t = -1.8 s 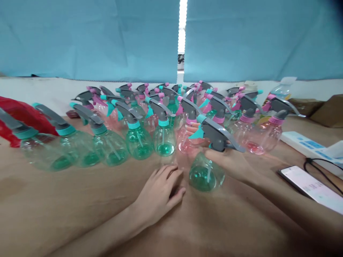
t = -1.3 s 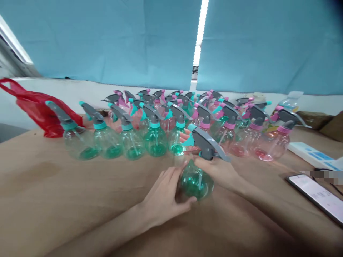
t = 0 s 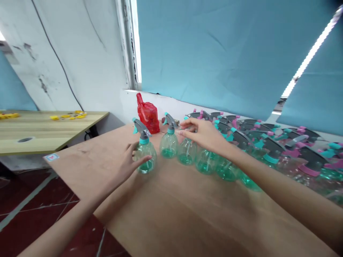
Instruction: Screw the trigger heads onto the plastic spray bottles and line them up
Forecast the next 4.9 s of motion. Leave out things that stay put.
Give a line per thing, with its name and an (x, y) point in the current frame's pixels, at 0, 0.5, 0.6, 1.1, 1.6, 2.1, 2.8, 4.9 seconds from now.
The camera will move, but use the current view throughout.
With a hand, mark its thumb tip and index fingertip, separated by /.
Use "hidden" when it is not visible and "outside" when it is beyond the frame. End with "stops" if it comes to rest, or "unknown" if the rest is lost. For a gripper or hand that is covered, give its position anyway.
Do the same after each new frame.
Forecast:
green spray bottle with grey trigger head: (145, 151) (149, 136) (150, 135) (152, 136) (154, 130) stops
green spray bottle with grey trigger head: (169, 141) (169, 141) (169, 141) (168, 141) (170, 159) (227, 208) (305, 231) (325, 218)
left hand: (151, 154)/(144, 143) (150, 133)/(148, 129) (151, 133)/(149, 128) (153, 134)/(150, 129) (165, 164)/(157, 148) (243, 247)/(228, 195) outside/(314, 214) (284, 238)/(279, 209)
right hand: (179, 132)/(179, 128) (166, 120)/(172, 113) (165, 121)/(172, 115) (167, 123)/(168, 119) (168, 139)/(169, 135) (248, 205)/(239, 184) (324, 209)/(317, 191) (329, 196)/(309, 171)

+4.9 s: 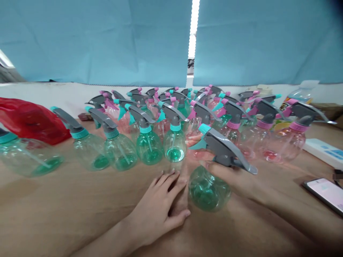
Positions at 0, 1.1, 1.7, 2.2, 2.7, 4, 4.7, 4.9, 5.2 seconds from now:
right hand: (203, 163)/(189, 143) (202, 163)/(197, 157) (203, 162)/(197, 154) (207, 166)/(197, 152) (207, 165)/(204, 167) (202, 162)/(190, 145) (204, 163)/(188, 146) (206, 165)/(188, 149) (207, 165)/(200, 166)

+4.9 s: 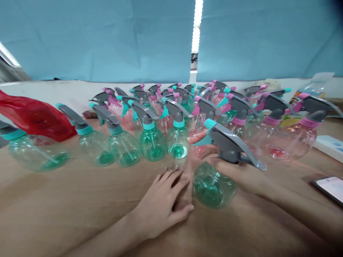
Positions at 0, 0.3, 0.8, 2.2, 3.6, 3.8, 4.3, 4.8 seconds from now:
green spray bottle with grey trigger head: (216, 175) (216, 176) (217, 176) (216, 175) (220, 183) (216, 185) stops
left hand: (192, 209)/(191, 179) (191, 209)/(191, 179) (190, 203)/(191, 179) stops
right hand: (210, 161)/(192, 145) (212, 161)/(204, 162) (213, 163)/(210, 156) (206, 158)/(201, 158) (210, 171)/(206, 165) (205, 170)/(191, 157) (204, 171)/(192, 145) (203, 170)/(192, 147)

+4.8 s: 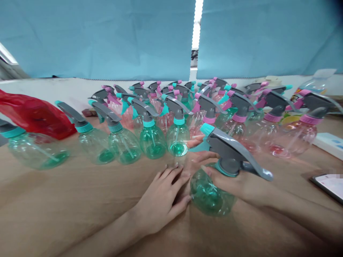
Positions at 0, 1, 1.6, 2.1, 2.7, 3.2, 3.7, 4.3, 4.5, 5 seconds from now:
green spray bottle with grey trigger head: (216, 181) (216, 181) (219, 184) (217, 184) (186, 191) (45, 248) (32, 186) (60, 156) (65, 152) (63, 147)
green spray bottle with grey trigger head: (93, 141) (93, 141) (93, 141) (93, 141) (93, 141) (93, 141) (93, 141) (93, 149) (93, 150) (80, 162)
left hand: (190, 198)/(192, 179) (189, 196)/(192, 180) (188, 194)/(192, 177) (185, 195)/(190, 178) (180, 227)/(174, 184) (87, 248)/(50, 205) (42, 197)/(25, 180) (68, 163)/(53, 150) (71, 159)/(57, 146) (54, 179)/(43, 160)
right hand: (204, 167)/(192, 144) (202, 166)/(188, 144) (213, 170)/(206, 155) (205, 167)/(194, 142) (173, 171)/(164, 147) outside/(12, 193) (29, 152)/(50, 137) (71, 127)/(89, 121) (70, 128)/(87, 121) (47, 141)/(76, 135)

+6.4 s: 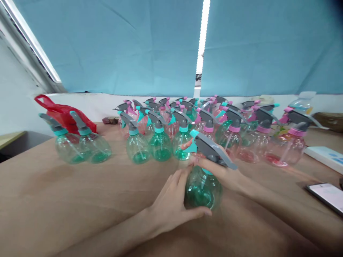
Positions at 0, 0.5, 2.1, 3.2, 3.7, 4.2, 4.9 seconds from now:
green spray bottle with grey trigger head: (204, 181) (211, 169) (211, 168) (210, 168) hidden hidden (211, 168)
left hand: (214, 216)/(197, 166) (195, 205)/(191, 173) (192, 195)/(191, 174) stops
right hand: (192, 158)/(189, 152) (200, 146)/(195, 143) (199, 148)/(194, 150) (200, 148)/(194, 148) unknown

